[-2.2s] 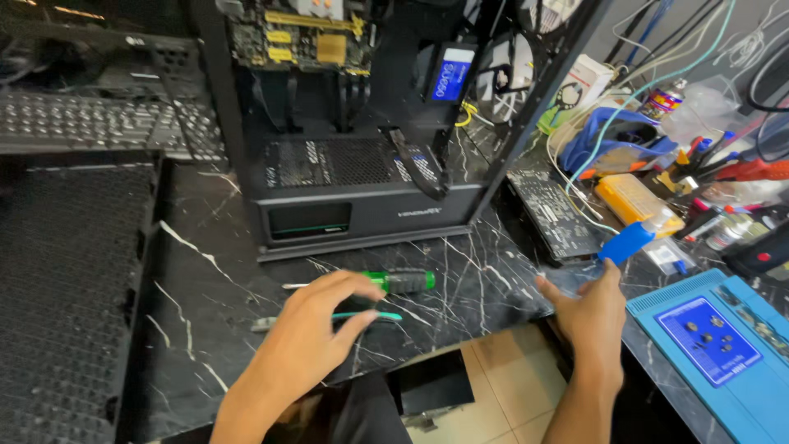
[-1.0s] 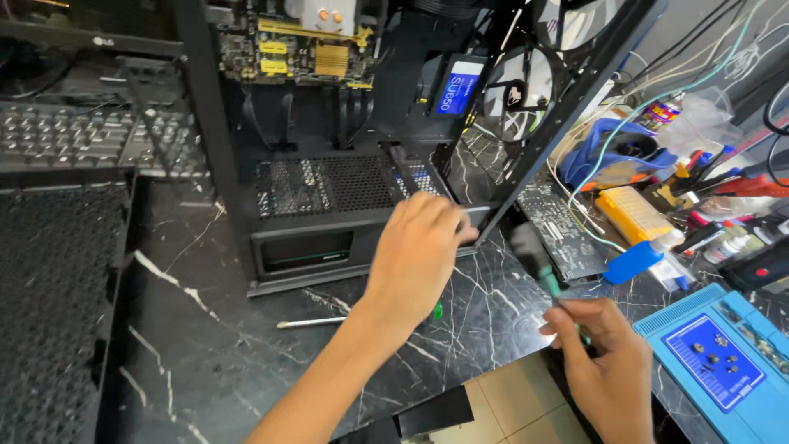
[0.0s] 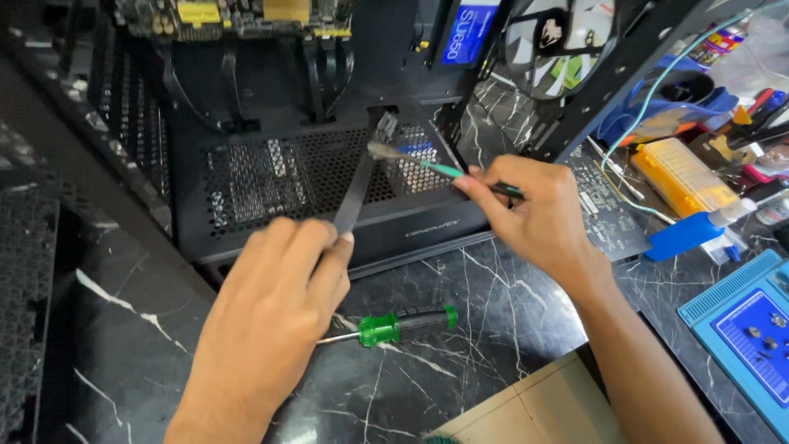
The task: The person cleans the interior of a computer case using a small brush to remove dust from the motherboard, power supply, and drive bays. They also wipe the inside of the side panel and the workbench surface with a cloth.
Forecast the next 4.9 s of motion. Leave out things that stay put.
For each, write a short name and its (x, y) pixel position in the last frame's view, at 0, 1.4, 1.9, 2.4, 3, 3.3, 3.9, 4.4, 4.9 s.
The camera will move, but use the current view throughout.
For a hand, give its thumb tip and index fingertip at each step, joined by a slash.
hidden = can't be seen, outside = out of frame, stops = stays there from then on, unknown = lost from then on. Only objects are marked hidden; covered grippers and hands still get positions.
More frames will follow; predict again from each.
teal and grey toothbrush: (444, 170) (384, 232) (403, 196) (414, 178) (400, 206) (422, 168) (376, 248) (379, 250) (367, 261)
flat black power cable: (354, 197) (337, 191) (328, 203) (331, 202) (332, 200) (327, 205) (330, 200) stops
left hand: (346, 247)/(338, 243) (301, 254)/(298, 261) (298, 251)/(273, 279) (295, 248)/(275, 287) (295, 252)/(280, 285) (294, 247)/(280, 284) (297, 268)/(300, 248) (280, 258)/(209, 183) (284, 257)/(207, 180)
right hand: (461, 183)/(486, 201) (405, 245)/(449, 272) (422, 205)/(456, 242) (429, 197)/(475, 217) (411, 222)/(447, 243) (439, 174)/(472, 206) (401, 267)/(446, 288) (399, 272)/(417, 276) (388, 276)/(437, 309)

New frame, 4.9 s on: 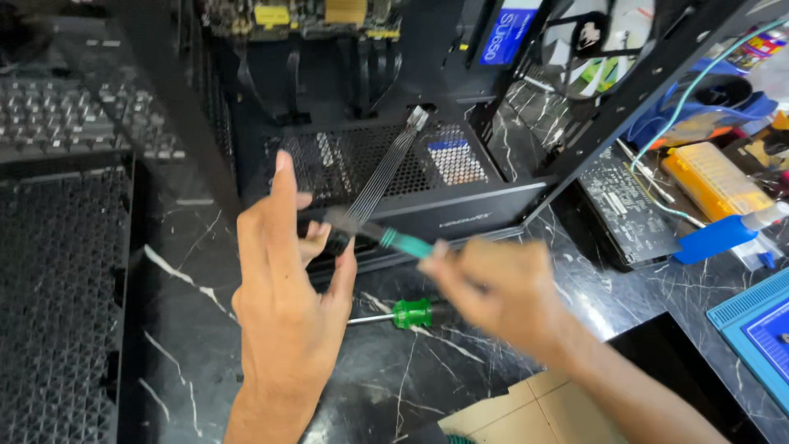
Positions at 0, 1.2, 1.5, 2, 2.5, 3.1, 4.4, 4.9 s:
teal and grey toothbrush: (411, 245) (539, 166) (455, 195) (460, 177) (517, 159) (480, 154) (463, 124) (467, 141)
flat black power cable: (377, 185) (392, 172) (381, 164) (384, 154) (416, 162) (415, 170) (418, 185) (421, 178)
left hand: (336, 239)/(282, 164) (373, 185)/(375, 172) (352, 171)/(366, 170) (351, 163)/(365, 155) (361, 219)/(394, 205) (373, 241)/(397, 223) (429, 143)/(418, 120) (430, 138)/(418, 119)
right hand: (429, 261)/(472, 294) (554, 189)/(560, 211) (472, 224)/(479, 246) (468, 203)/(466, 220) (527, 183)/(529, 199) (496, 168)/(497, 182) (479, 142)/(484, 149) (480, 162)/(478, 165)

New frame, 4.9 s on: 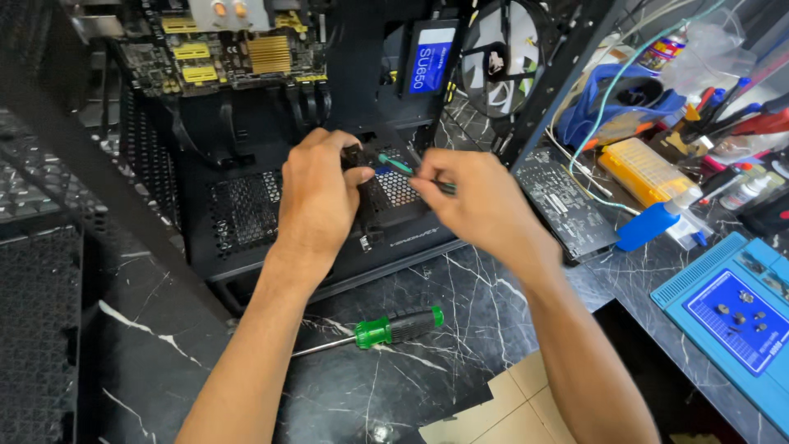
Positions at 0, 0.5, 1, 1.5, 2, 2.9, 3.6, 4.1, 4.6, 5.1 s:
teal and grey toothbrush: (401, 166) (410, 168) (399, 158) (402, 171) (396, 157) (413, 183) (454, 204) (441, 202) (461, 225) (433, 205)
flat black power cable: (366, 203) (368, 202) (370, 202) (369, 200) (370, 200) (372, 205) (408, 203) stops
left hand: (369, 166)/(357, 150) (370, 173)/(356, 154) (369, 172)/(352, 148) (367, 171)/(353, 150) (369, 171)/(353, 149) (334, 178)/(353, 142) (348, 170)/(366, 147) (363, 170)/(379, 145) (372, 154)/(380, 157) (372, 153)/(374, 159)
right hand: (415, 184)/(415, 187) (423, 184)/(425, 184) (411, 179)/(416, 182) (422, 191)/(422, 195) (408, 177)/(412, 180) (429, 189)/(433, 187) (470, 219)/(475, 218) (456, 216)/(458, 212) (474, 246)/(481, 243) (462, 230)/(458, 229)

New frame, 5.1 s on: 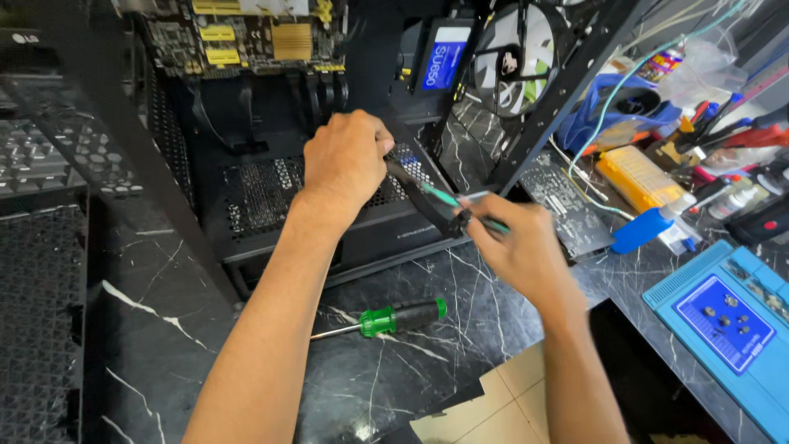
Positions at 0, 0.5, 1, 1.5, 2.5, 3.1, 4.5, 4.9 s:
teal and grey toothbrush: (444, 197) (449, 205) (445, 195) (470, 216) (494, 180) (415, 150) (477, 231) (464, 248)
flat black power cable: (417, 197) (415, 192) (417, 192) (414, 193) (419, 196) (417, 196) (386, 69) (375, 76)
left hand: (384, 144)/(385, 151) (381, 146)/(385, 149) (384, 147)/(384, 148) (381, 143)/(387, 145) (395, 156)/(387, 137) (396, 153)/(385, 139) (360, 123)/(401, 109) (368, 99)/(395, 108)
right hand: (471, 223)/(467, 222) (467, 229)/(467, 234) (471, 225)/(473, 227) (484, 234)/(487, 232) (508, 203)/(514, 208) (431, 166)/(433, 167) (492, 261)/(481, 262) (476, 286)/(469, 287)

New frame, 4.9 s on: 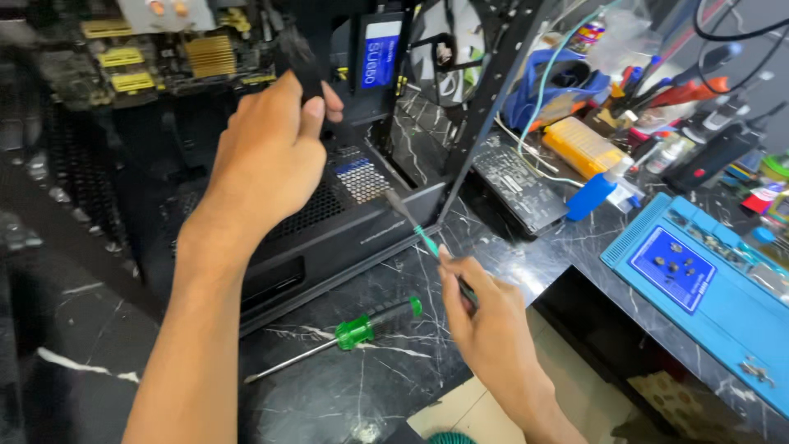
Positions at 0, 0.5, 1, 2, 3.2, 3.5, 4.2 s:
teal and grey toothbrush: (429, 243) (405, 259) (364, 304) (398, 176) (387, 141) (399, 138) (365, 161)
right hand: (445, 279)/(439, 281) (428, 292)/(416, 304) (394, 316)/(391, 310) (413, 188)/(412, 193) (399, 156)/(404, 158) (409, 153)/(412, 152) (384, 178)/(379, 179)

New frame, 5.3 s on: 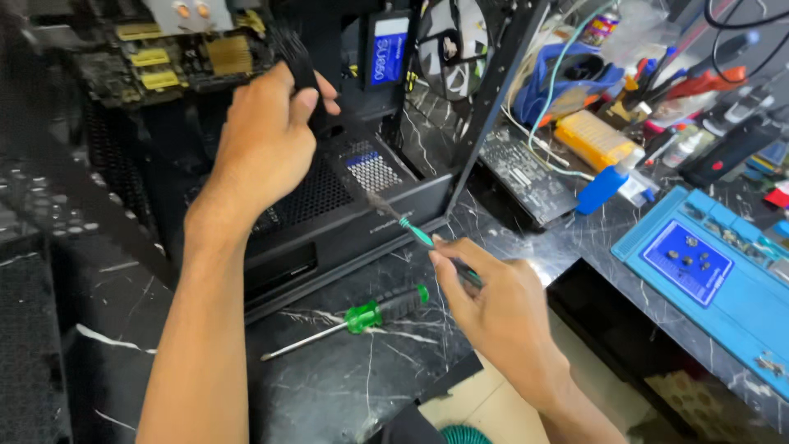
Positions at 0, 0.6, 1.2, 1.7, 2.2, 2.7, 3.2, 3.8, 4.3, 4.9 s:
teal and grey toothbrush: (420, 234) (389, 211) (348, 153) (365, 187) (374, 123) (343, 124) (387, 118) (385, 115) (364, 117) (344, 96)
flat black power cable: (306, 79) (306, 79) (309, 80) (307, 77) (349, 163) stops
left hand: (303, 95)/(333, 97) (304, 97)/(333, 97) (304, 98)/(335, 96) (305, 97)/(334, 96) (379, 217)/(381, 189) (382, 253)/(389, 202) (380, 251)/(386, 205) (379, 253)/(387, 204) (376, 257)/(386, 202) (383, 274)/(387, 197)
right hand: (436, 261)/(433, 257) (410, 228)/(406, 239) (366, 166)/(361, 165) (379, 198)/(380, 198) (393, 124)/(399, 120) (360, 122)/(360, 120) (410, 118)/(408, 118) (414, 123)/(403, 115) (398, 123)/(383, 115) (392, 103)/(369, 90)

